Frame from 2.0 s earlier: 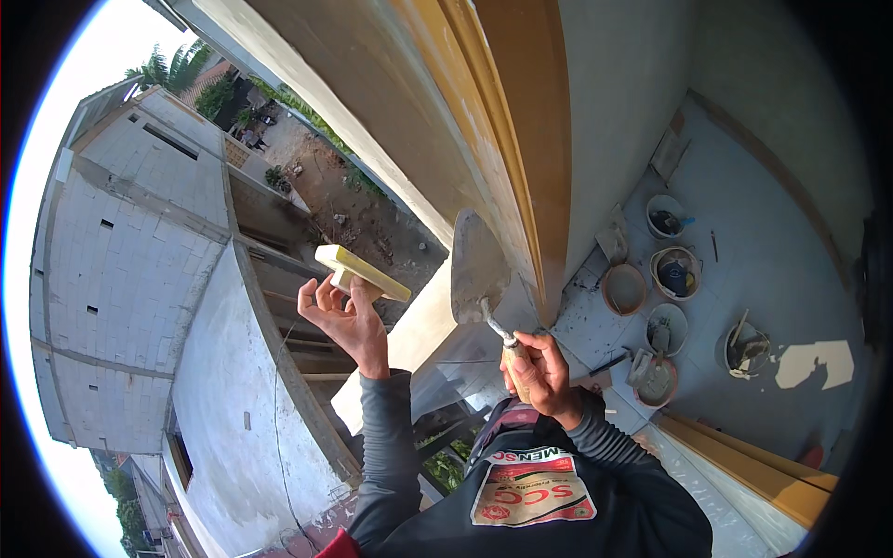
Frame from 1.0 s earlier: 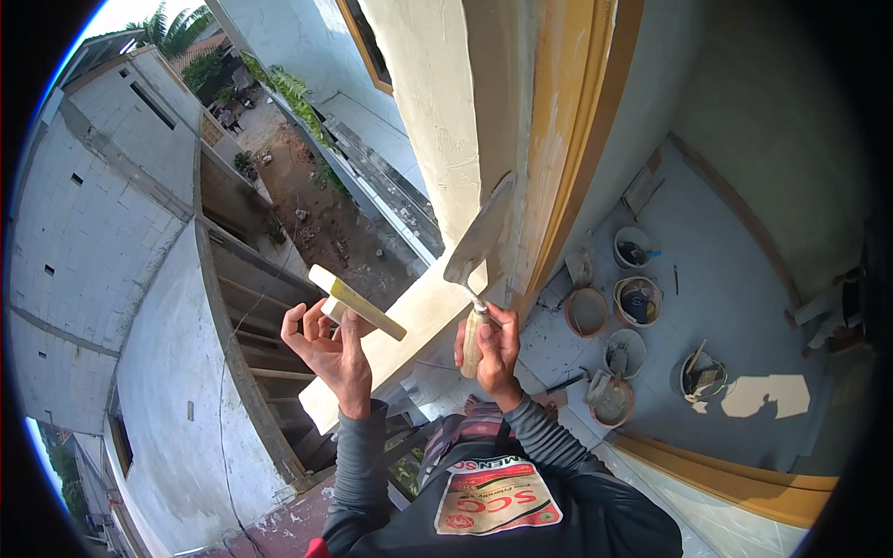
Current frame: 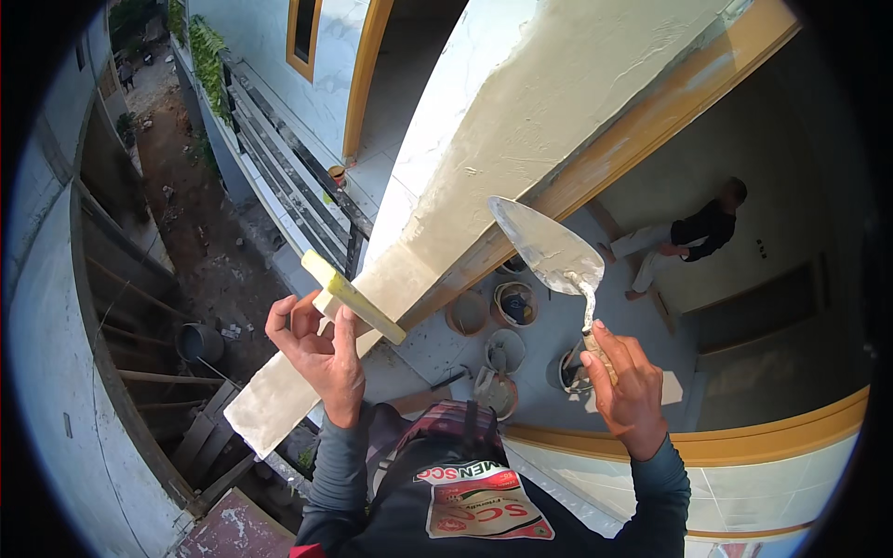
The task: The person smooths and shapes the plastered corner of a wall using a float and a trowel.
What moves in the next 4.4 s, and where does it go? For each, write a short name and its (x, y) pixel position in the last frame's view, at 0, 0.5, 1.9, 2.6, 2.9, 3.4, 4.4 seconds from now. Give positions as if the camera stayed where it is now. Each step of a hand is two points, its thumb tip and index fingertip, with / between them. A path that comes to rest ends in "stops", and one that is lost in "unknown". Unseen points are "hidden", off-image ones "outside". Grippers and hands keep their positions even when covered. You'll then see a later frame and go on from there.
yellow plastering float: (352, 297) (358, 297) (361, 294) (370, 299) (366, 297) (372, 288) (383, 282)
metal trowel with wooden handle: (561, 262) (614, 216) (561, 249) (469, 279) (593, 169) (480, 261) (731, 77)
left hand: (344, 309)/(290, 294) (352, 310)/(299, 291) (354, 305)/(303, 288) (362, 309)/(313, 289) (359, 306)/(312, 289) (367, 297)/(320, 274) (374, 291)/(330, 268)
right hand: (586, 359)/(595, 325) (622, 337)/(637, 300) (591, 349)/(602, 312) (497, 360)/(506, 324) (597, 329)/(621, 281) (508, 356)/(522, 319) (759, 252)/(765, 203)

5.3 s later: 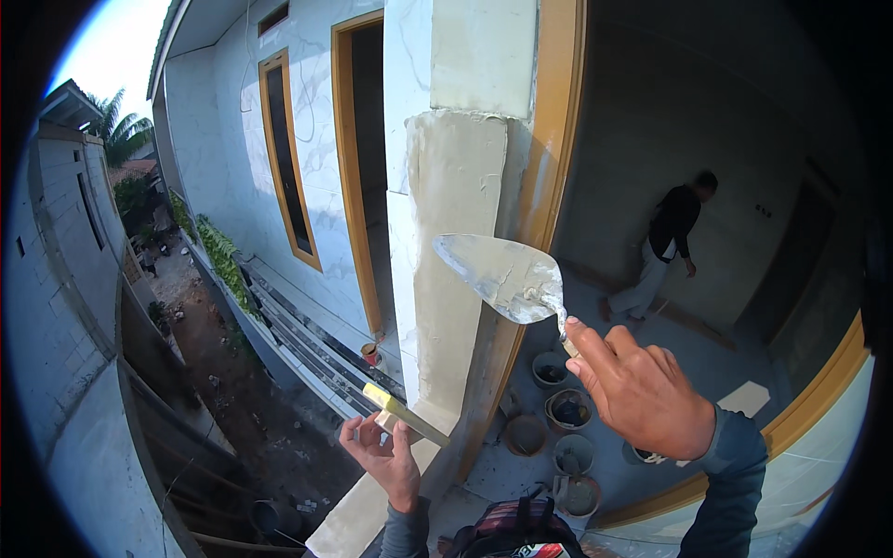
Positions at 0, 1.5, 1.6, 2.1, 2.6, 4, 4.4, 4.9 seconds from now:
yellow plastering float: (405, 414) (445, 129) (440, 176) (419, 358) (407, 251) (434, 408) (469, 439) (443, 428)
metal trowel with wooden handle: (516, 283) (555, 342) (556, 348) (543, 349) (559, 353) (518, 394) (499, 377) (535, 289)
left hand: (402, 425)/(358, 415) (444, 149)/(410, 102) (435, 195)/(397, 164) (413, 364)/(383, 360) (405, 249)/(372, 239) (420, 411)/(384, 414) (450, 429)/(413, 421) (424, 424)/(398, 419)
right hand: (581, 367)/(580, 321) (613, 406)/(610, 384) (612, 409)/(608, 387) (604, 406)/(597, 386) (616, 409)/(609, 389) (576, 421)/(585, 391) (562, 401)/(571, 377) (594, 378)/(609, 348)

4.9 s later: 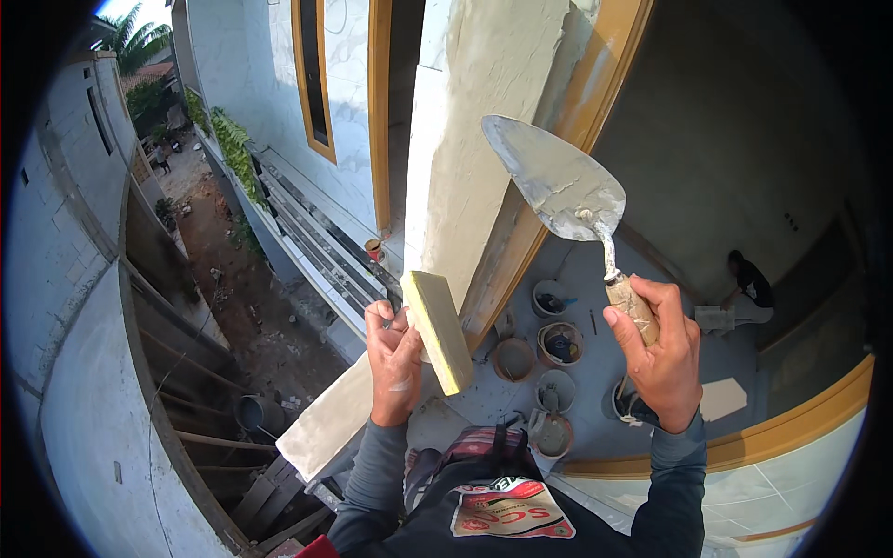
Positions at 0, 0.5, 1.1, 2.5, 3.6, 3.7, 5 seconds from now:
yellow plastering float: (438, 332) (435, 334) (423, 334) (414, 308) (404, 211) (408, 230) (439, 382)
metal trowel with wooden handle: (569, 195) (611, 122) (612, 166) (523, 312) (589, 306) (589, 305) (490, 320)
left hand: (419, 323)/(392, 314) (419, 326)/(392, 318) (408, 328)/(383, 318) (401, 305)/(377, 306) (386, 201)/(353, 208) (389, 225)/(359, 232) (411, 378)/(421, 344)
right hand: (613, 311)/(636, 283) (661, 255)/(680, 230) (643, 302)/(661, 272) (553, 391)/(565, 372) (606, 385)/(615, 366) (604, 384)/(613, 366) (563, 387)/(561, 366)

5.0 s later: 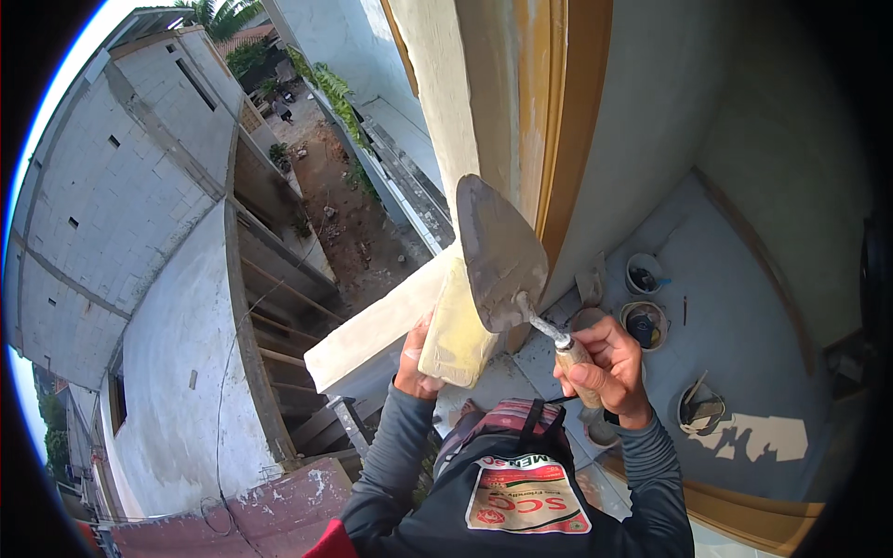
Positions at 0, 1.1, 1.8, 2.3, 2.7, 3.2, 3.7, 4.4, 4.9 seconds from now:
yellow plastering float: (458, 328) (446, 323) (395, 278) (440, 202) (436, 194) (422, 196) (406, 207) (433, 194) (438, 189)
metal trowel with wooden handle: (505, 272) (546, 275) (497, 243) (505, 286) (490, 271) (471, 268) (492, 260) (489, 279) (484, 280)
left hand: (427, 318)/(451, 288) (408, 323)/(434, 280) (384, 281)/(358, 267) (440, 219)/(405, 215) (440, 205)/(407, 205) (426, 202)/(395, 204) (406, 209)/(382, 213) (437, 215)/(398, 218) (444, 207)/(410, 209)
right hand: (570, 365)/(578, 341) (566, 347)/(590, 331) (498, 312)/(496, 296) (512, 351)/(511, 336) (515, 347)/(517, 327) (505, 341)/(506, 321) (504, 333)/(504, 313) (491, 337)/(490, 322) (497, 346)/(499, 325)

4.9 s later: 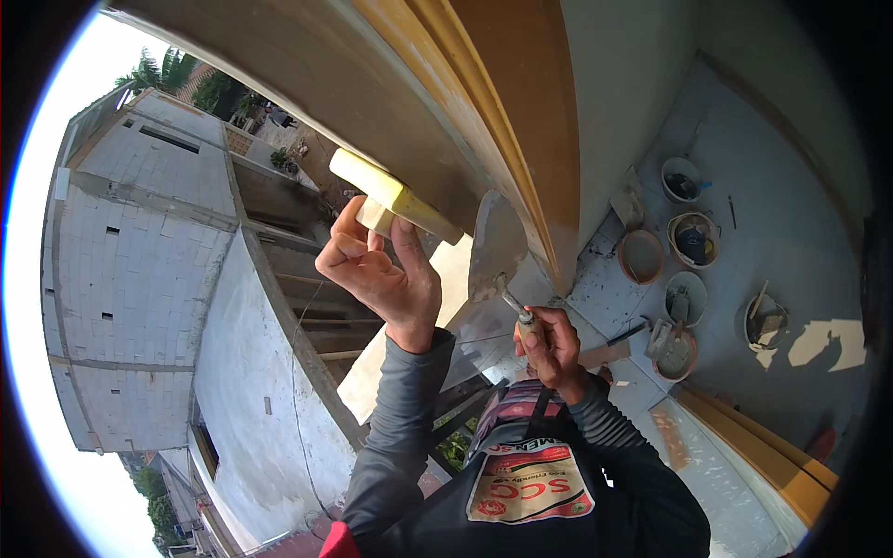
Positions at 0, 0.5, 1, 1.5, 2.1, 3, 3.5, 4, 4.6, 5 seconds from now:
yellow plastering float: (391, 197) (385, 202) (379, 188) (365, 203) (417, 279) (436, 287) (440, 286) (435, 286) (444, 285) (434, 284)
metal trowel with wooden handle: (497, 262) (510, 227) (520, 223) (550, 233) (561, 233) (552, 230) (511, 250) (563, 218) (555, 150) (537, 267)
left hand: (407, 214)/(364, 236) (397, 219)/(357, 241) (388, 199)/(353, 222) (366, 208)/(339, 224) (401, 285)/(383, 294) (422, 293)/(404, 299) (425, 292)/(408, 298) (419, 292)/(402, 299) (427, 289)/(409, 296) (420, 287)/(401, 293)
right hand: (528, 336)/(527, 309) (534, 312)/(553, 278) (537, 316)/(553, 285) (562, 328)/(577, 297) (587, 358)/(603, 319) (575, 358)/(591, 319) (533, 344)/(555, 320) (577, 354)/(599, 322) (570, 357)/(603, 308) (562, 363)/(576, 333)

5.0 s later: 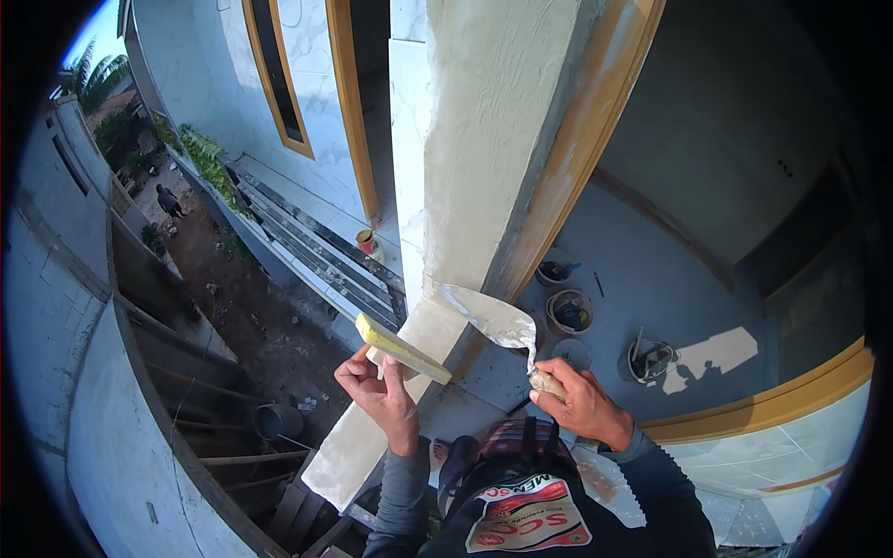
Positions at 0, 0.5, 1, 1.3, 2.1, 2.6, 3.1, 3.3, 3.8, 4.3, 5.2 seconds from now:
yellow plastering float: (402, 350) (429, 246) (411, 238) (414, 240) (346, 265) (427, 252) (414, 247) (410, 249) (405, 250) (404, 241) (317, 188)
metal trowel with wooden handle: (500, 322) (501, 294) (454, 298) (452, 297) (449, 290) (467, 335) (470, 308) (459, 311) (477, 299) (491, 294) (529, 295)
left hand: (386, 354)/(365, 363) (435, 268)/(402, 275) (423, 256)/(383, 266) (426, 254)/(389, 268) (350, 269)/(318, 283) (434, 272)/(399, 287) (421, 262)/(389, 275) (413, 264)/(383, 278) (411, 266)/(382, 283) (409, 257)/(378, 273) (321, 200)/(272, 236)
right hand: (537, 394)/(542, 367) (539, 360)/(519, 347) (501, 351)/(481, 345) (499, 351)/(479, 344) (486, 349)/(461, 344) (497, 383)/(475, 378) (513, 361)/(490, 351) (505, 363)/(487, 351) (509, 352)/(505, 329) (506, 356)/(507, 334) (561, 364)/(567, 344)

